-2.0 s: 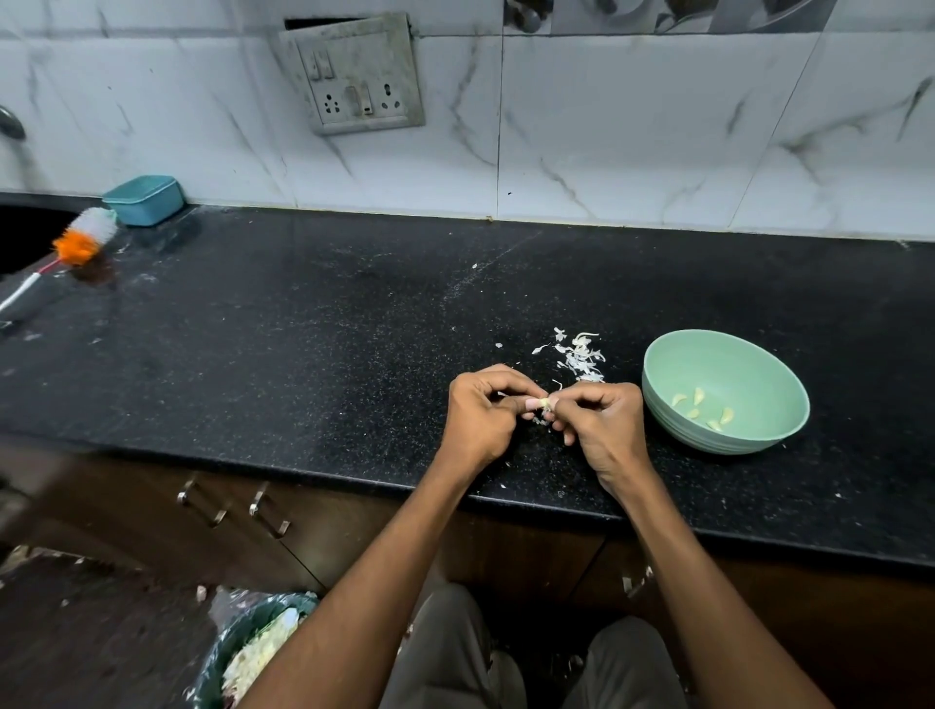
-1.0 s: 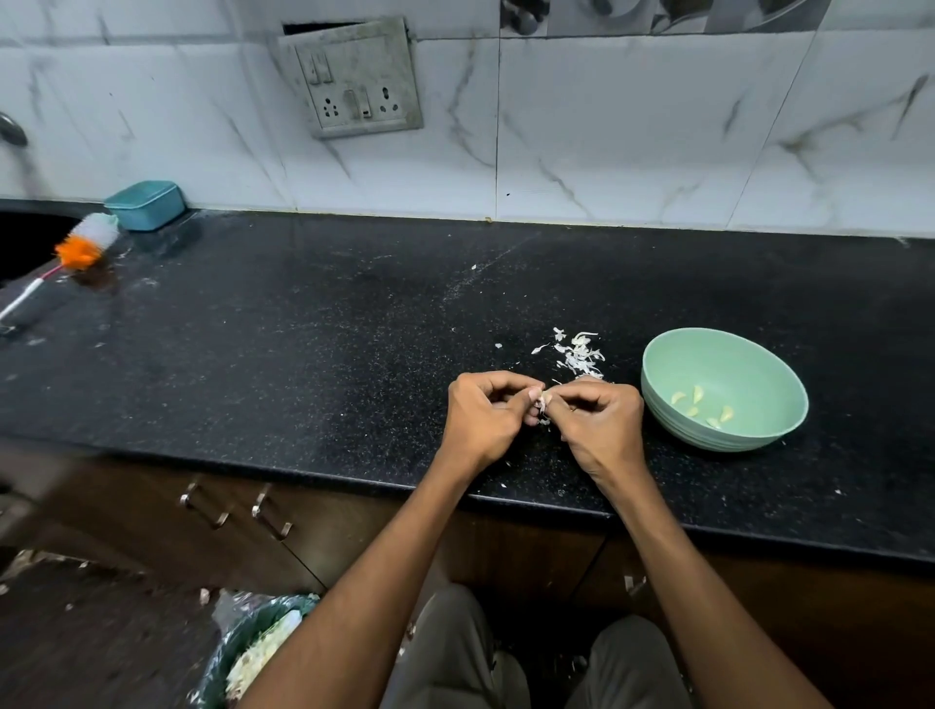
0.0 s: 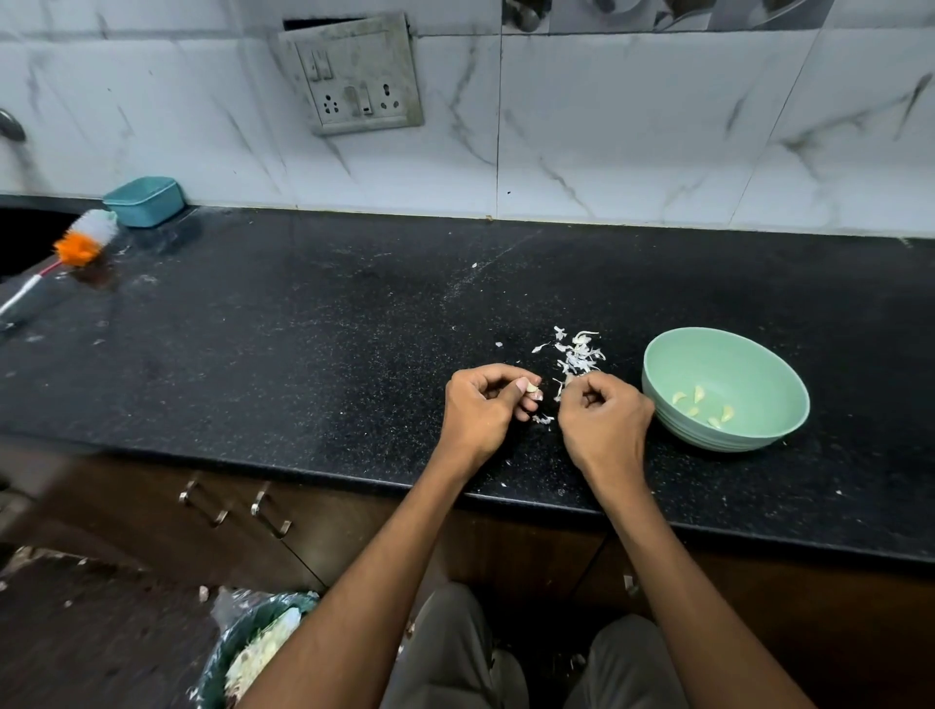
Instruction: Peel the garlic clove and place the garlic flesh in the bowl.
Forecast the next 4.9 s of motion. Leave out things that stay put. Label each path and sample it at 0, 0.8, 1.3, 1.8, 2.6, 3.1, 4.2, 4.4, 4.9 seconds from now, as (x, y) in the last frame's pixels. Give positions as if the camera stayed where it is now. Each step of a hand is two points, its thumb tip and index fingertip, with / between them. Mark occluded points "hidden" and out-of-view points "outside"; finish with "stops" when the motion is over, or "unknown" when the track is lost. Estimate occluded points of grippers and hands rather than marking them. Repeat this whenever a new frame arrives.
left hand: (521, 382)/(537, 383) (533, 397)/(527, 386) (530, 391)/(539, 382) (533, 391)/(543, 382) (538, 390)/(544, 382) (540, 394)/(546, 384) (532, 395)/(539, 384) (536, 394)/(535, 389) (519, 397)/(534, 390)
right hand: (574, 385)/(575, 414) (560, 396)/(555, 377) (551, 396)/(542, 393) stops

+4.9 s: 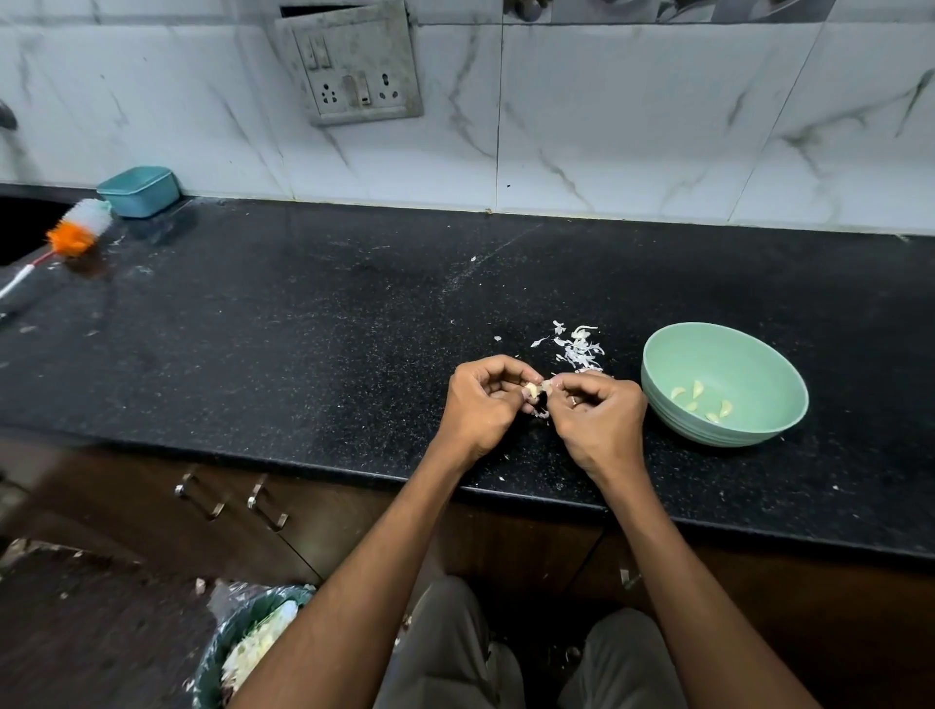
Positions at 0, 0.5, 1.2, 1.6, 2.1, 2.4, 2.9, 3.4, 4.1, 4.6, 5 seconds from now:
left hand: (518, 392)/(533, 384) (524, 390)/(530, 381) (528, 389)/(532, 379) (527, 387)/(526, 381) (532, 391)/(532, 384) (521, 391)/(533, 380) (519, 390)/(532, 364) (523, 391)/(530, 369) (527, 390)/(534, 376) stops
right hand: (550, 391)/(545, 384) (554, 391)/(548, 381) (566, 389)/(563, 357) (541, 389)/(535, 386) (545, 395)/(536, 392) (561, 384)/(548, 385) (558, 377)/(551, 391) (551, 382)/(546, 387) (537, 394)/(537, 397) stops

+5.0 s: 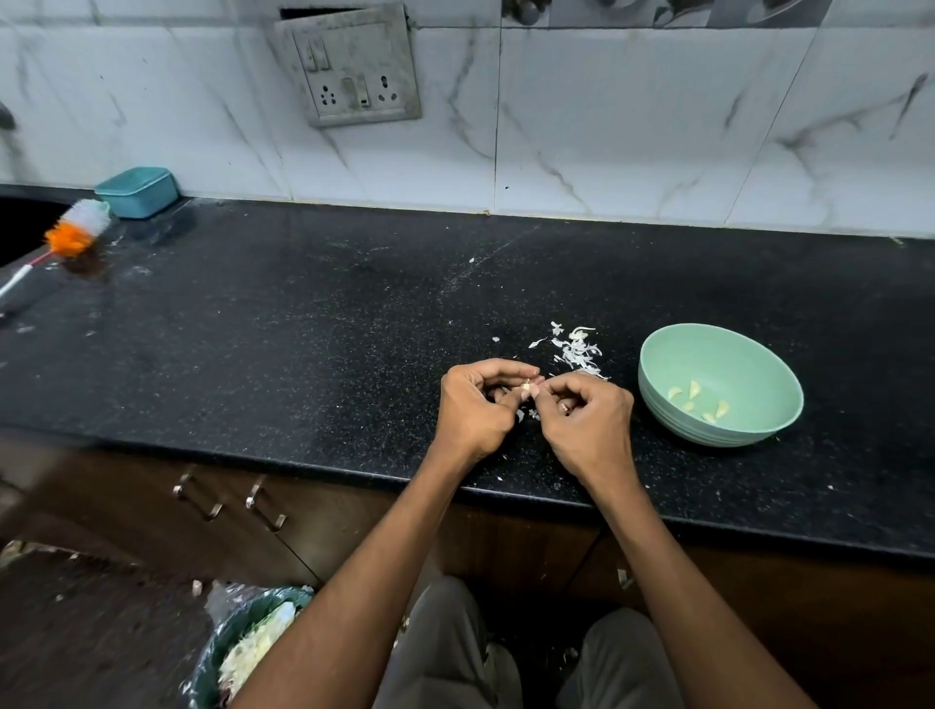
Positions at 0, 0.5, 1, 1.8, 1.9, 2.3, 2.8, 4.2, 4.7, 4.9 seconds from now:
small garlic clove: (526, 387) (524, 390) (524, 386) (530, 399) (534, 393) (531, 389) (536, 394) hidden (698, 413) (698, 413)
left hand: (521, 393)/(534, 375) (526, 396)/(534, 375) (524, 395)/(527, 373) (536, 408)/(531, 374) (534, 406)/(531, 374) (529, 397)/(521, 374) (537, 402)/(526, 379) (518, 396)/(530, 366) (479, 389)/(488, 367) (482, 392)/(496, 375)
right hand: (540, 390)/(536, 394) (556, 384)/(550, 402) (553, 389)/(553, 359) (530, 406)/(541, 375) (534, 395)/(541, 376) (540, 397)/(544, 371) (539, 392)/(548, 369) (680, 365)/(663, 350) (562, 417)/(546, 394) (518, 443)/(509, 423)

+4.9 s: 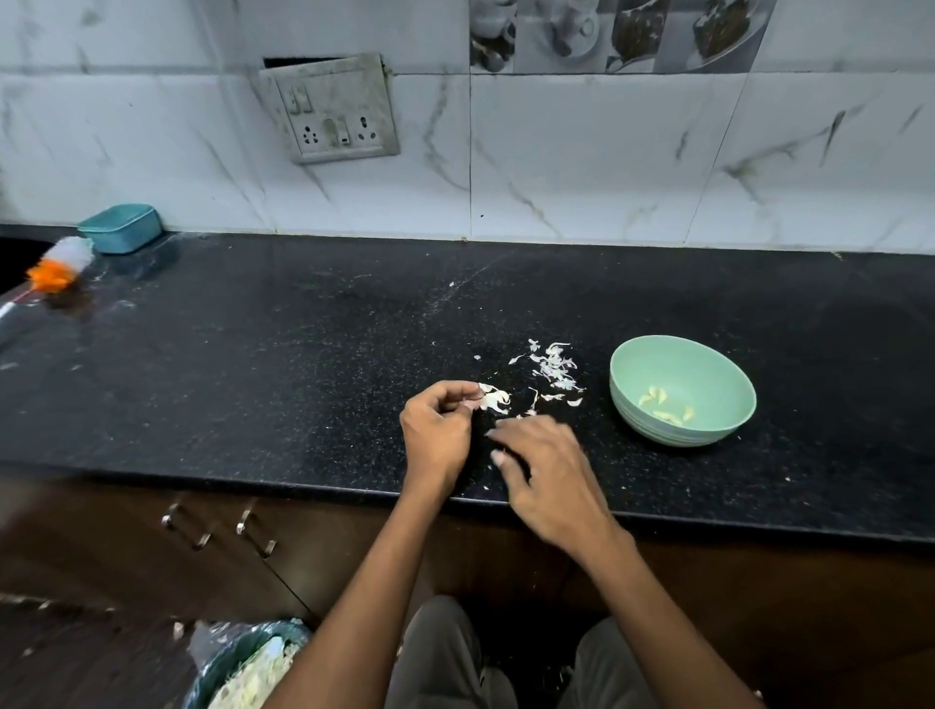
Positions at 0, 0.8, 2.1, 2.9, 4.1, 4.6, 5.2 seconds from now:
left hand: (467, 407)/(478, 390) (454, 411)/(467, 392) (458, 414)/(472, 397) (501, 406)/(501, 397) (493, 406)/(506, 400) (481, 419)/(505, 406) (482, 419)/(507, 409)
right hand: (501, 453)/(493, 435) (510, 444)/(516, 403) (504, 402)/(500, 391) (506, 400)/(517, 403) (513, 412)/(520, 438) (511, 411)/(533, 436) (523, 408)/(535, 435)

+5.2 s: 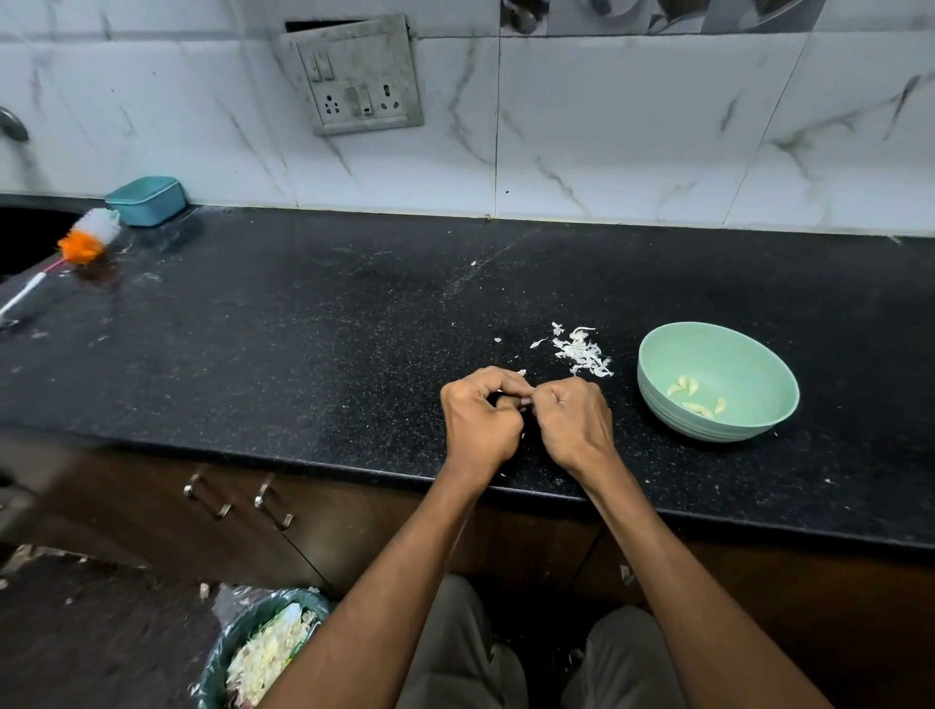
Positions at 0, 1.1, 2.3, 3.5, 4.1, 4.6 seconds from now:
small garlic clove: (527, 399) (536, 385) (516, 373) (532, 381) (525, 386) (521, 388)
left hand: (500, 405)/(527, 395) (526, 389)/(528, 384) (512, 376)/(517, 373) (521, 382)/(528, 381) (514, 386)/(523, 388) (513, 389)/(523, 392)
right hand: (544, 395)/(555, 423) (546, 375)/(542, 393) (558, 376)/(555, 372) (537, 383)/(536, 384) (530, 393)/(532, 398) (527, 395)/(530, 403)

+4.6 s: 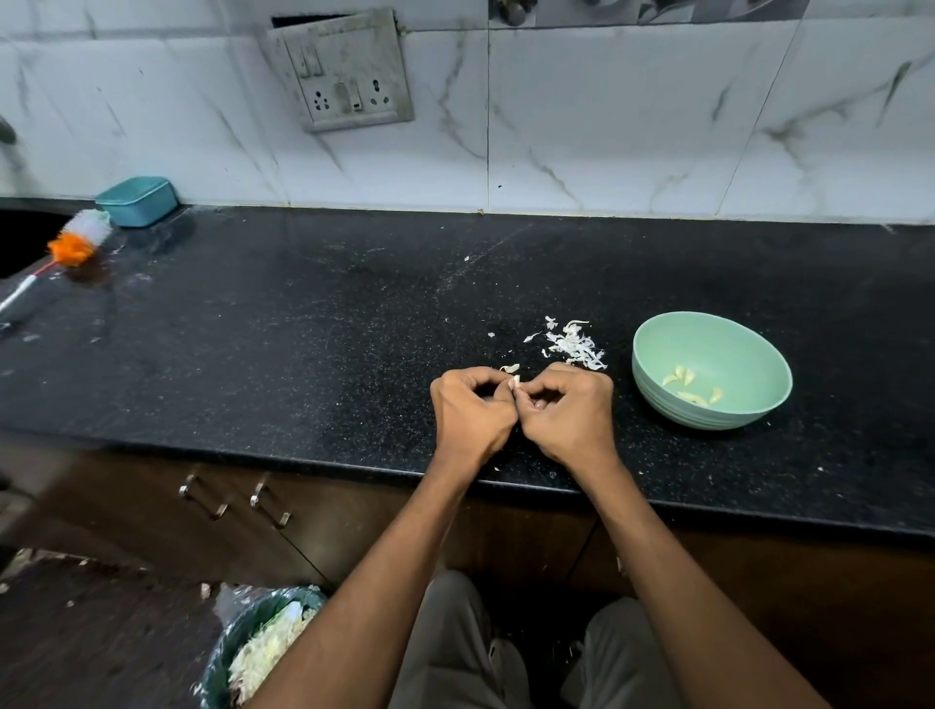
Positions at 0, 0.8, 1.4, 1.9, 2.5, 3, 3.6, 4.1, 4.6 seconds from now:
right hand: (520, 388)/(523, 397) (535, 379)/(528, 381) (534, 377)/(530, 379) (536, 379)/(526, 379) (532, 382)/(527, 377) (526, 379)/(523, 384) (531, 378)/(522, 376) (522, 379)/(518, 377) (523, 377)/(519, 372)

